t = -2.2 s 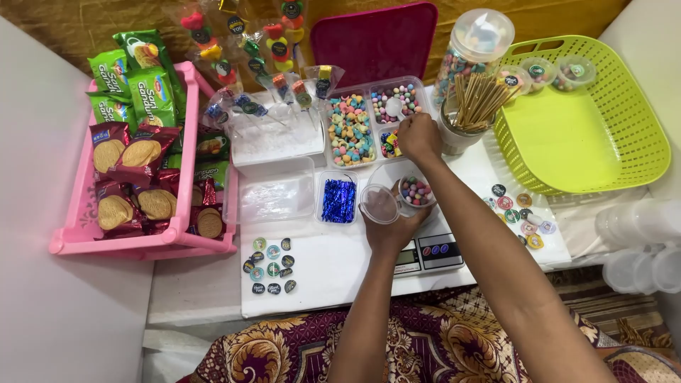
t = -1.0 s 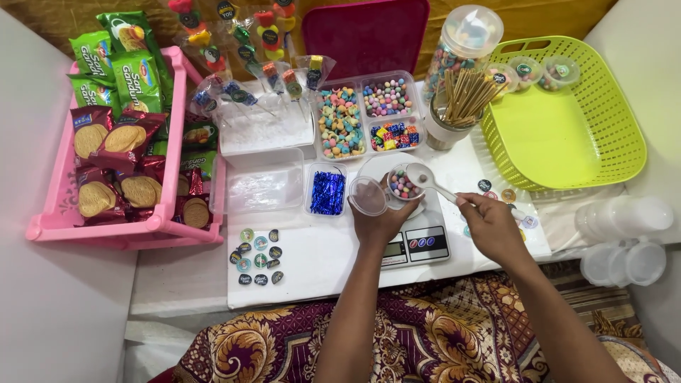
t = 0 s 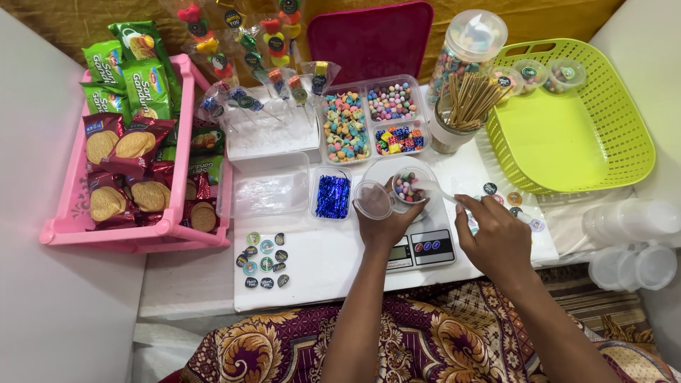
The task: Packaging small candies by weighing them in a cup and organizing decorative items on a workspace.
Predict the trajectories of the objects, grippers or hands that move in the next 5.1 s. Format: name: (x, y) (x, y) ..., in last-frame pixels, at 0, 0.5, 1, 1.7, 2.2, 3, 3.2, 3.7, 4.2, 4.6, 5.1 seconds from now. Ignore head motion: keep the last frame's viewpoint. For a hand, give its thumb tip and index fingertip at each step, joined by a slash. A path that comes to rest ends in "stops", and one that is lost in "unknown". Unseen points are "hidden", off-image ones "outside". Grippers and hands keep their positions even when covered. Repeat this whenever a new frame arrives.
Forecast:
white plastic spoon: (439, 193) (445, 182) (408, 114) (395, 105) (398, 109) (439, 187) (438, 188) (429, 199) (436, 197) (427, 147) (395, 108)
right hand: (462, 207)/(461, 201) (461, 198)/(462, 189) (422, 126)/(422, 126) (406, 111)/(401, 121) (414, 121)/(405, 124) (465, 201)/(453, 197) (462, 202)/(452, 197) (452, 207)/(448, 204) (460, 207)/(454, 205) (446, 165)/(441, 157) (404, 117)/(401, 116)

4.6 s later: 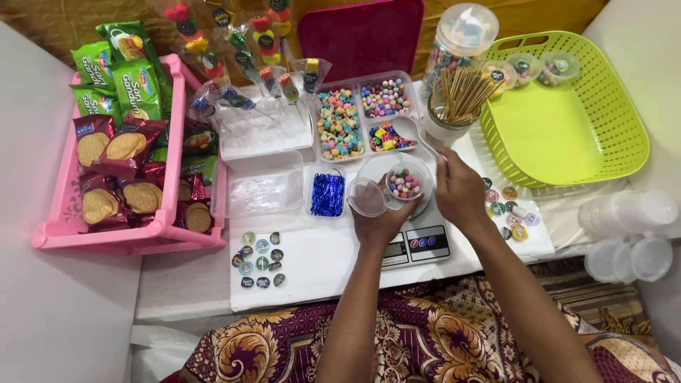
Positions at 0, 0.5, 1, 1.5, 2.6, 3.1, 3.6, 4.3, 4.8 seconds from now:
white plastic spoon: (421, 141) (391, 103) (392, 108) (391, 109) (436, 180) (436, 186) (439, 180) (450, 174) (397, 107)
right hand: (440, 159)/(436, 151) (400, 112)/(397, 111) (407, 114)/(400, 116) (412, 119)/(399, 118) (467, 193)/(456, 188) (463, 195)/(454, 192) (460, 192)/(452, 187) (458, 183)/(451, 172) (411, 118)/(408, 122)

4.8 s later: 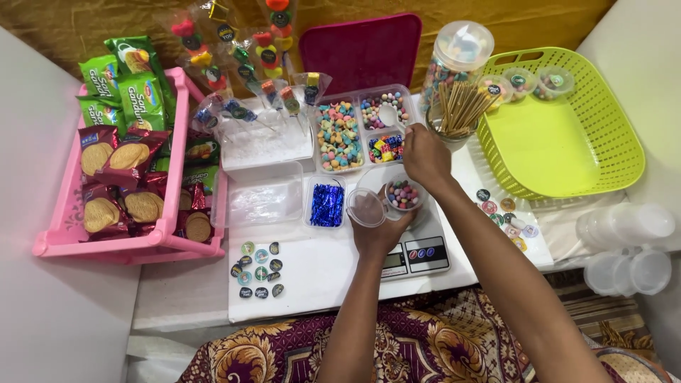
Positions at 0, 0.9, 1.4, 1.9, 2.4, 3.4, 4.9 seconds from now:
white plastic spoon: (396, 121) (382, 117) (381, 114) (382, 116) (381, 118) (433, 194) (433, 194)
right hand: (409, 131)/(407, 135) (394, 124)/(392, 134) (394, 119)/(391, 130) (388, 125)/(386, 132) (393, 128)/(388, 134) (460, 205)/(449, 207) (452, 205)/(449, 199)

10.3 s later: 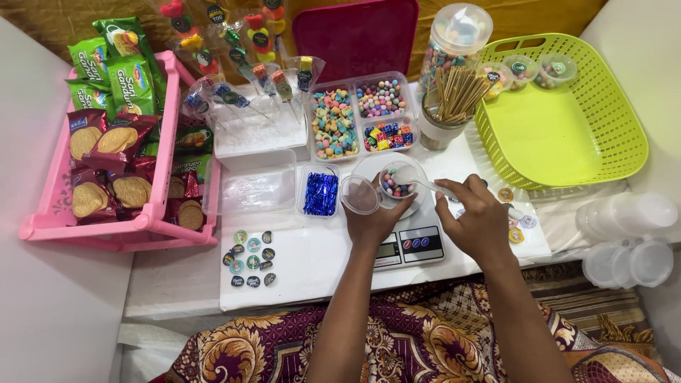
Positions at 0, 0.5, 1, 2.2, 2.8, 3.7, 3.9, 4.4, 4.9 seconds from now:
white plastic spoon: (428, 184) (437, 188) (433, 185) (403, 132) (381, 106) (380, 103) (376, 106) (376, 104) (391, 118)
right hand: (440, 195)/(436, 186) (456, 200)/(454, 190) (451, 197)/(448, 186) (419, 143)/(417, 144) (392, 112)/(393, 119) (392, 110)/(396, 121) (388, 113)/(396, 121) (390, 111)/(394, 122) (411, 128)/(407, 138)

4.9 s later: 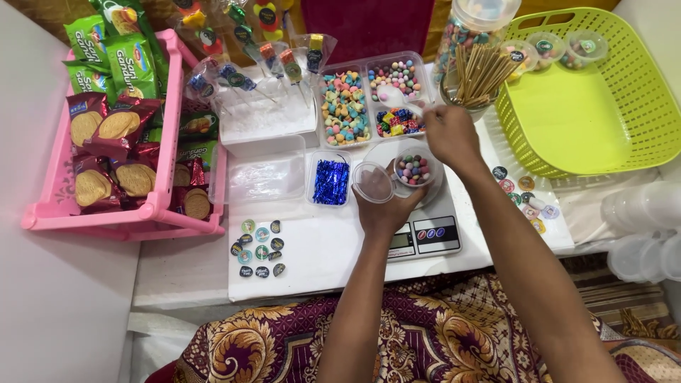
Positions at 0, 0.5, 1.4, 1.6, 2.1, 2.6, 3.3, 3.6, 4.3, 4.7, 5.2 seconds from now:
white plastic spoon: (408, 104) (450, 160) (443, 172) (453, 171) (454, 168) (442, 165) (445, 139) (412, 96) (390, 92) (397, 92) (400, 92)
right hand: (428, 115)/(424, 125) (480, 172)/(473, 179) (468, 179)/(469, 175) (480, 179)/(481, 173) (479, 175)/(482, 172) (465, 173)/(468, 169) (469, 155)/(462, 149) (429, 109)/(422, 101) (408, 90)/(401, 93) (418, 92)/(409, 98) (418, 92)/(412, 102)

